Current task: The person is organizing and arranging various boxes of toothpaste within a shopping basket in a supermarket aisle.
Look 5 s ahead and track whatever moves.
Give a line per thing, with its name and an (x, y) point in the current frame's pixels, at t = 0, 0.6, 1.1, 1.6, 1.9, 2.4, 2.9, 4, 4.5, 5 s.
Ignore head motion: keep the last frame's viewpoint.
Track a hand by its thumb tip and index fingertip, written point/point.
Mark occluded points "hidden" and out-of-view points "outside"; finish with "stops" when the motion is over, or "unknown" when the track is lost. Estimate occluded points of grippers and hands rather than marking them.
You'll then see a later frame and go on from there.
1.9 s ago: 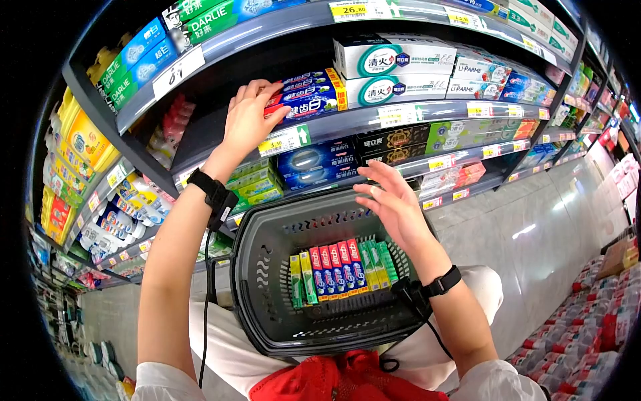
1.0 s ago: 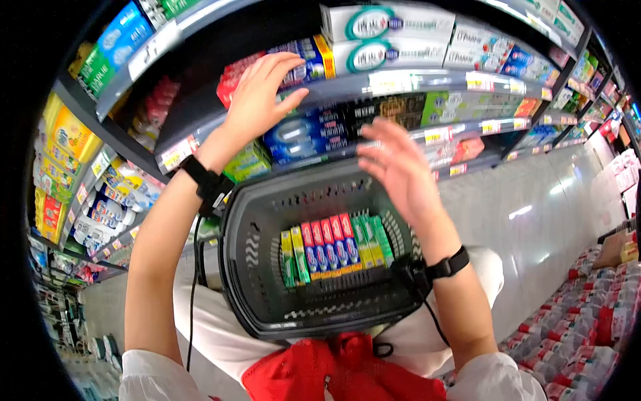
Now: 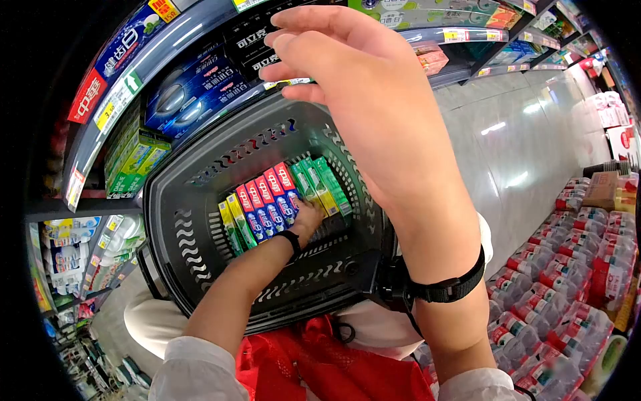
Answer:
red and blue Zhonghua toothpaste box: (290, 190) (276, 181) (173, 222) (160, 256) (126, 250) (129, 217) (148, 225) (127, 221) (119, 256) (116, 262)
left hand: (316, 212)/(318, 204) (237, 158)/(241, 144) (168, 225)/(175, 200) (192, 251)/(200, 218) (156, 228)/(164, 207) (132, 220)/(138, 198) (165, 226)/(153, 209) (149, 226)/(127, 209) (126, 243)/(116, 255) (126, 248)/(115, 261)
right hand: (289, 42)/(287, 28) (260, 82)/(262, 63) (216, 151)/(246, 141) (185, 193)/(199, 176) (191, 252)/(202, 229) (201, 134)/(208, 148) (217, 133)/(223, 151) (197, 172)/(193, 127) (213, 197)/(179, 155) (209, 188)/(173, 155)

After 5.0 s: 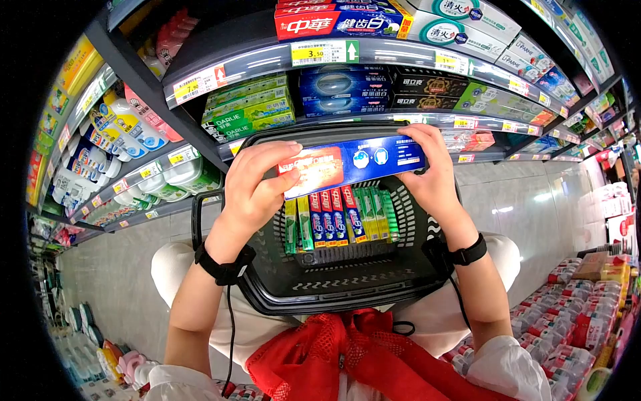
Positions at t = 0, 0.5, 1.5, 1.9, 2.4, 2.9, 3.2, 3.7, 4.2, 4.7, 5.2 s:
red and blue Zhonghua toothpaste box: (351, 163) (353, 160) (338, 171) (325, 157) (312, 140) outside outside outside outside outside hidden
left hand: (294, 167)/(294, 168) (286, 163)/(288, 139) (308, 185)/(308, 152) (259, 128)/(276, 126) (267, 135)/(275, 114) (215, 118)/(221, 91) (218, 123)/(223, 94) (223, 125)/(231, 96) (220, 126)/(231, 97) (239, 126)/(253, 106) (347, 227)/(355, 216)
right hand: (396, 164)/(401, 129) (400, 160)/(409, 125) (381, 177)/(387, 145) (363, 180)/(366, 157) (345, 163)/(355, 124) outside outside outside outside (353, 25)/outside (449, 138)/(452, 116)

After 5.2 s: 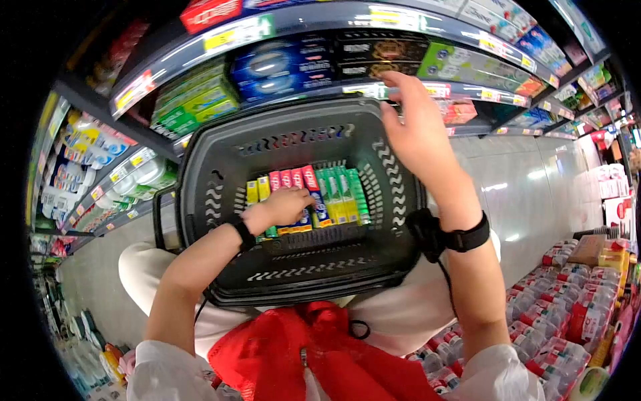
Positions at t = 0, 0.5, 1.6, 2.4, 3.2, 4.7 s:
red and blue Zhonghua toothpaste box: (317, 196) (344, 198) (256, 179) (274, 153) (273, 167) (263, 193)
left hand: (302, 212)/(310, 200) (334, 191)/(340, 184) (226, 175)/(239, 159) (198, 151)/(218, 145) (194, 157)/(222, 163) (229, 217)/(220, 193)
right hand: (386, 102)/(388, 75) (397, 97)/(399, 80) (292, 131)/(286, 141) (336, 119)/(325, 140) (338, 130)/(328, 151) (285, 195)/(268, 162)

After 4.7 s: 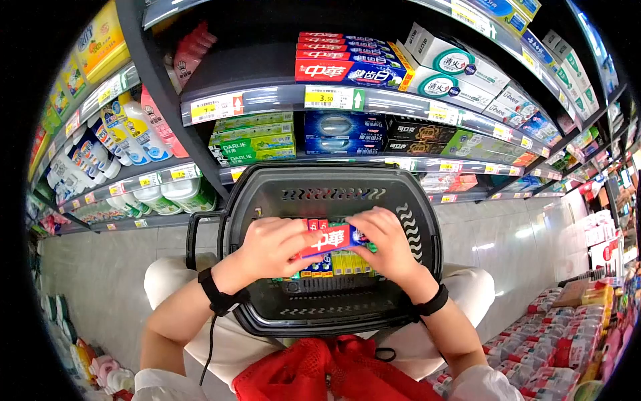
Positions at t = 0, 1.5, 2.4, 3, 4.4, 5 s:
red and blue Zhonghua toothpaste box: (335, 239) (348, 64) (343, 69) (348, 73) stops
left hand: (314, 254)/(314, 233) (269, 191)/(268, 171) (275, 198)/(280, 180) (277, 203)/(282, 183) (278, 199)/(280, 183) (334, 73)/(335, 54)
right hand: (356, 242)/(354, 215) (358, 65)/(358, 41) (342, 49)/(357, 18) (330, 38)/(353, 30) (340, 27)/(367, 29) (406, 154)/(416, 125)

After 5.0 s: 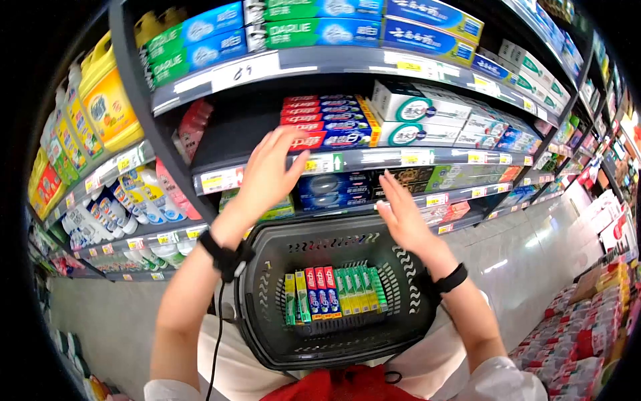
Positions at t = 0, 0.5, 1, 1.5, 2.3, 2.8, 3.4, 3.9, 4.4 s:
left hand: (310, 149)/(309, 132) (359, 103)/(342, 94) (305, 85)/(292, 89) (291, 89)/(299, 104) (305, 94)/(295, 83) (312, 96)/(298, 93) (320, 94)/(312, 99) (311, 93)/(304, 95) (317, 89)/(303, 101)
right hand: (380, 203)/(386, 176) (392, 222)/(397, 198) (389, 222)/(397, 197) (385, 224)/(393, 200) (389, 218)/(399, 197) (390, 220)/(400, 198) unknown

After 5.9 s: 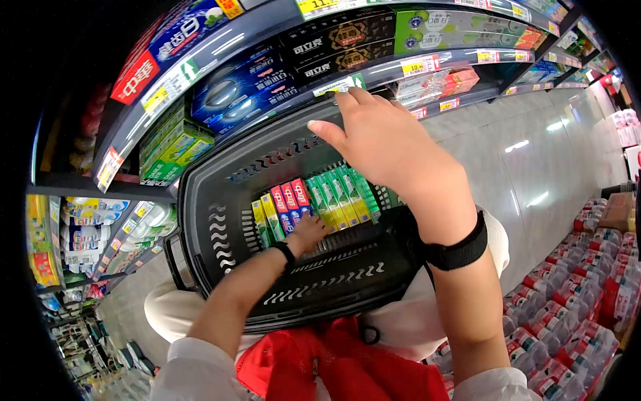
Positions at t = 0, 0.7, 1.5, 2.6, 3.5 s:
red and blue Zhonghua toothpaste box: (304, 203) (299, 192) (196, 268) (164, 192) (165, 215)
left hand: (319, 235)/(327, 227) (263, 177)/(264, 167) (249, 258)/(249, 221) (173, 200)/(187, 180) (156, 199)/(189, 205)
right hand: (319, 120)/(348, 103) (311, 127)/(337, 107) (234, 174)/(238, 161) (267, 107)/(260, 114) (268, 124)/(265, 157)

